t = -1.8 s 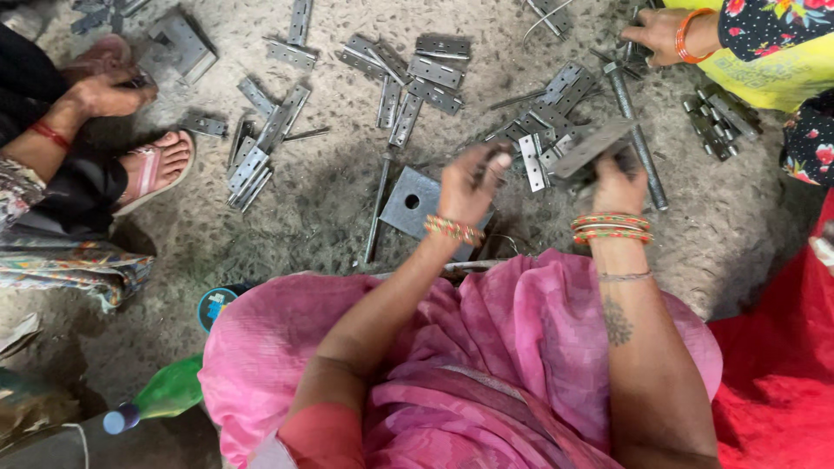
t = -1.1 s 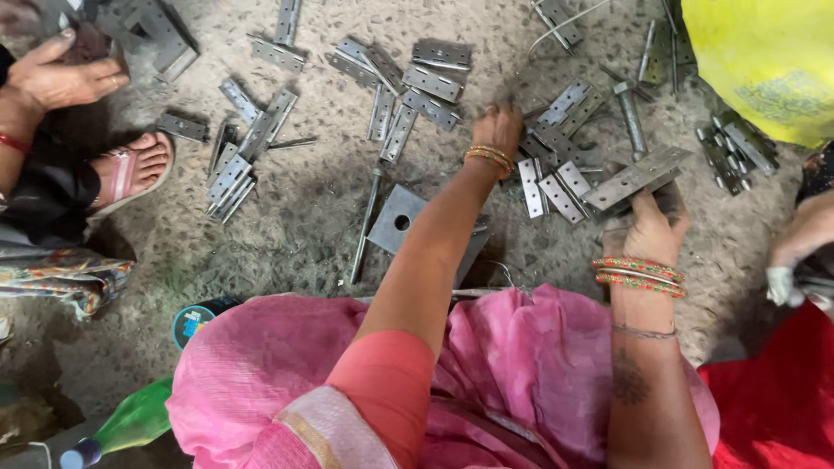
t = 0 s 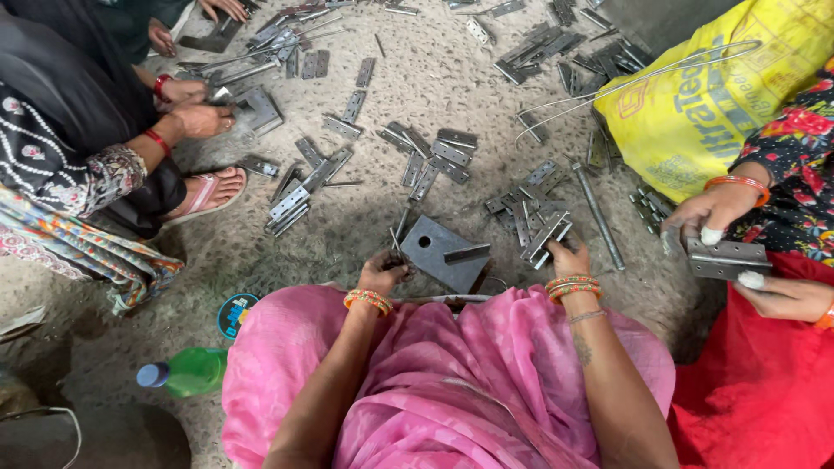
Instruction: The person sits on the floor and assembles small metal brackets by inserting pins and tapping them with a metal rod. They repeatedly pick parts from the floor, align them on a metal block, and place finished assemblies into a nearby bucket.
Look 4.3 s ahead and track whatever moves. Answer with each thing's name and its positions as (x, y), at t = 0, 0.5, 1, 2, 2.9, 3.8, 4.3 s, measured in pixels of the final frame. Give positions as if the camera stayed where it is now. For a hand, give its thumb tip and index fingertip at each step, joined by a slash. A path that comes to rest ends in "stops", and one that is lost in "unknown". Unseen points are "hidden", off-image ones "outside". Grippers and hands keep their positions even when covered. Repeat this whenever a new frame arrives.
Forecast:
stack of long steel hinges: (547, 238) (551, 256) (551, 262) (529, 267) (530, 261) (528, 259) (495, 265)
thin metal hinge pin: (395, 241) (408, 243) (419, 270) (499, 290) (484, 293) (484, 285) hidden
left hand: (410, 262)/(410, 256) (419, 259)/(421, 251) (435, 266)/(442, 259) (484, 310)/(494, 304) (472, 306)/(474, 297) (474, 297)/(475, 284) (475, 273)/(482, 265)
right hand: (546, 235)/(546, 223) (553, 246)/(549, 240) (560, 242)/(555, 241) (535, 254)/(535, 246) (529, 258)/(532, 245) (522, 261)/(525, 248) (504, 271)/(506, 247)

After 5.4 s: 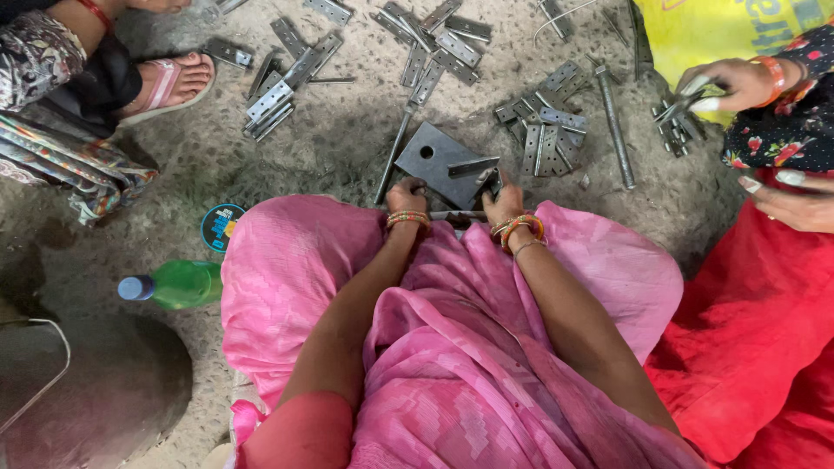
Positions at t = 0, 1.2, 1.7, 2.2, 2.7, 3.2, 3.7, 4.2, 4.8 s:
steel bolt used as a hammer: (392, 154) (394, 143) (488, 179) (474, 179) (470, 176) (474, 134) (454, 174) (457, 181) (409, 146)
stack of long steel hinges: (489, 182) (478, 190) (476, 198) (473, 196) (479, 191) (563, 167) (572, 167) (572, 168) (540, 170)
left hand: (424, 180)/(426, 173) (398, 161)/(386, 169) (456, 206)/(452, 194) (448, 210)/(444, 195) (444, 205)/(439, 200) (455, 179)/(455, 170) (441, 196)/(430, 200) (440, 192)/(433, 193) (414, 165)/(408, 180)
right hand: (480, 187)/(483, 170) (472, 191)/(473, 174) (468, 194)/(471, 174) (470, 196)/(474, 176) (469, 192)/(480, 185) (574, 160)/(566, 162) (589, 157)/(574, 159) (590, 157)/(572, 158) (542, 148)/(544, 152)

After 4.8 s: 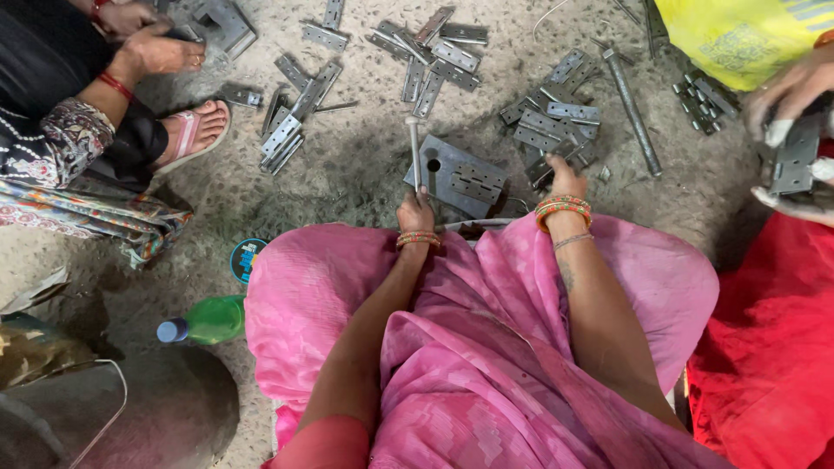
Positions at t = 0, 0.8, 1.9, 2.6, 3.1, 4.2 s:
steel bolt used as a hammer: (416, 159) (396, 164) (414, 168) (376, 180) stops
stack of long steel hinges: (554, 165) (454, 162) (484, 177) (501, 188) (500, 183) (504, 170)
single steel hinge: (477, 181) (434, 154) (445, 159) (439, 154) (444, 143) hidden
left hand: (425, 176)/(421, 192) (421, 187)/(435, 198) (423, 179)/(423, 194) (430, 177)/(411, 160) (443, 162)/(431, 135) (439, 162)/(423, 163)
right hand: (552, 143)/(556, 146) (452, 165)/(442, 135) (477, 184)/(488, 153) (495, 179)/(514, 164) (490, 171)/(518, 163) (485, 129)/(480, 145)

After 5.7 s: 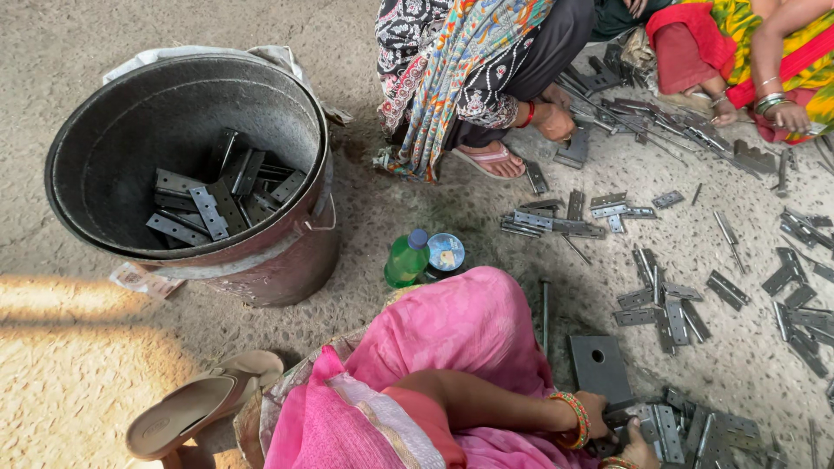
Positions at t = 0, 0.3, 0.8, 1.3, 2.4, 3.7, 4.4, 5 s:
stack of long steel hinges: (619, 414) (613, 411) (610, 411) (583, 299) hidden hidden hidden hidden
left hand: (623, 445)/(604, 413) (603, 433)/(600, 411) (601, 430)/(594, 393) (576, 321)/(580, 297) (585, 306)/(587, 305) (595, 335)/(590, 333) (603, 356)/(603, 351) (602, 364)/(602, 361)
right hand: (642, 401)/(618, 402) (636, 402)/(624, 420) (668, 420)/(630, 415) (668, 428)/(620, 409) (626, 441)/(596, 421) (631, 448)/(638, 450) outside outside

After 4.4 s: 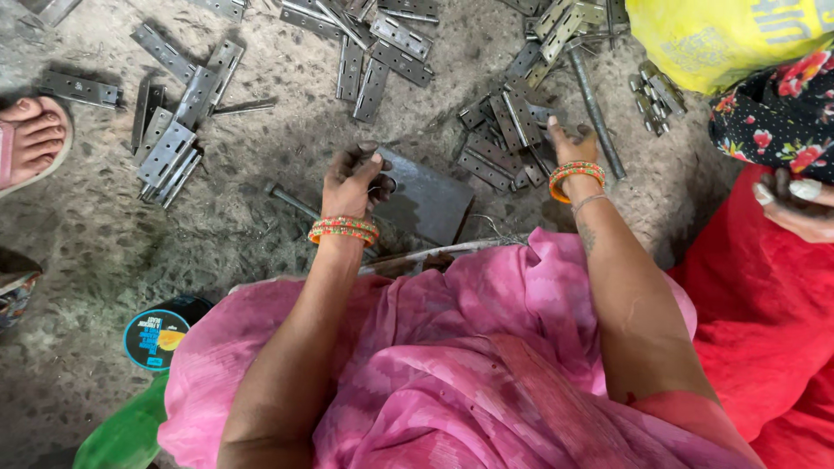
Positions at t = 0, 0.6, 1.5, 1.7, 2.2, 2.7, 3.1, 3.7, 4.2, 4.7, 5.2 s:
bunch of perforated steel hinges: (511, 134) (509, 136) (508, 136) (509, 136) (486, 147) (481, 160) (477, 163) (480, 165) (518, 181) (420, 160) (443, 190)
left hand: (376, 157)/(371, 149) (382, 168)/(381, 160) (386, 163)/(386, 161) (389, 165)/(390, 162) (397, 168)/(399, 165) (403, 169)/(404, 169) (403, 169)/(405, 169) (402, 166)/(404, 165) (446, 195)/(443, 193) (447, 178)/(431, 163) (430, 192)/(428, 166)
right hand: (547, 118)/(579, 123) (528, 137)/(555, 128) (514, 154)/(529, 137) (509, 155)/(529, 130) (500, 164)/(516, 137) (500, 172)/(522, 141) (495, 181)/(526, 137) (502, 183)/(530, 138) (540, 187)/(550, 154) (448, 178)/(457, 136) (466, 200)/(457, 163)

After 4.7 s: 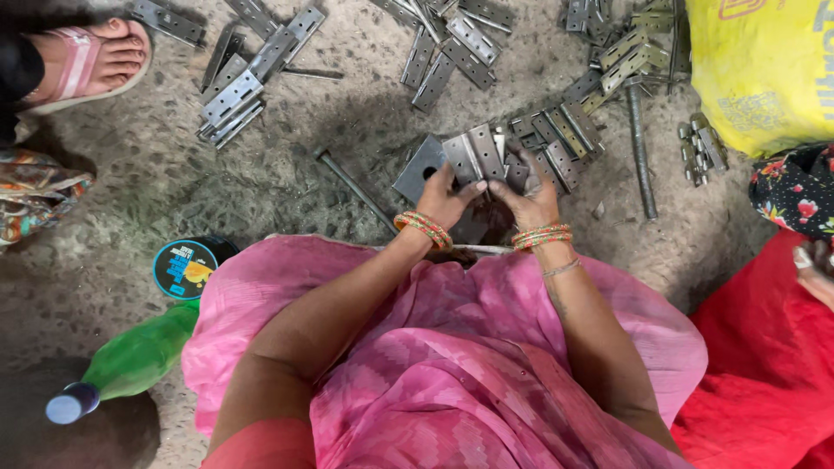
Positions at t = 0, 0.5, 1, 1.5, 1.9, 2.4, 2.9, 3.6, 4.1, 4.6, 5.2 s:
steel bolt used as a hammer: (356, 189) (356, 189) (356, 189) (356, 189) (356, 189) (344, 172) (356, 185) (457, 160) (495, 196) (484, 187) (351, 177)
bunch of perforated steel hinges: (480, 156) (486, 191) (482, 192) (484, 198) (480, 188) (468, 178) (463, 177) (462, 178) (464, 177) (466, 178) (472, 180)
left hand: (488, 184)/(474, 167) (466, 195)/(470, 169) (462, 197)/(470, 171) (462, 198)/(474, 174) (442, 173)/(448, 155) (358, 169)/(355, 167) (371, 184)/(334, 182) (409, 184)/(404, 163) (426, 219)/(432, 194) (425, 209)/(425, 186) (359, 169)/(352, 160)
right hand: (490, 185)/(507, 147) (497, 211)/(497, 174) (490, 210)/(485, 176) (469, 212)/(477, 172) (463, 198)/(468, 169) (447, 185)/(456, 154) stops

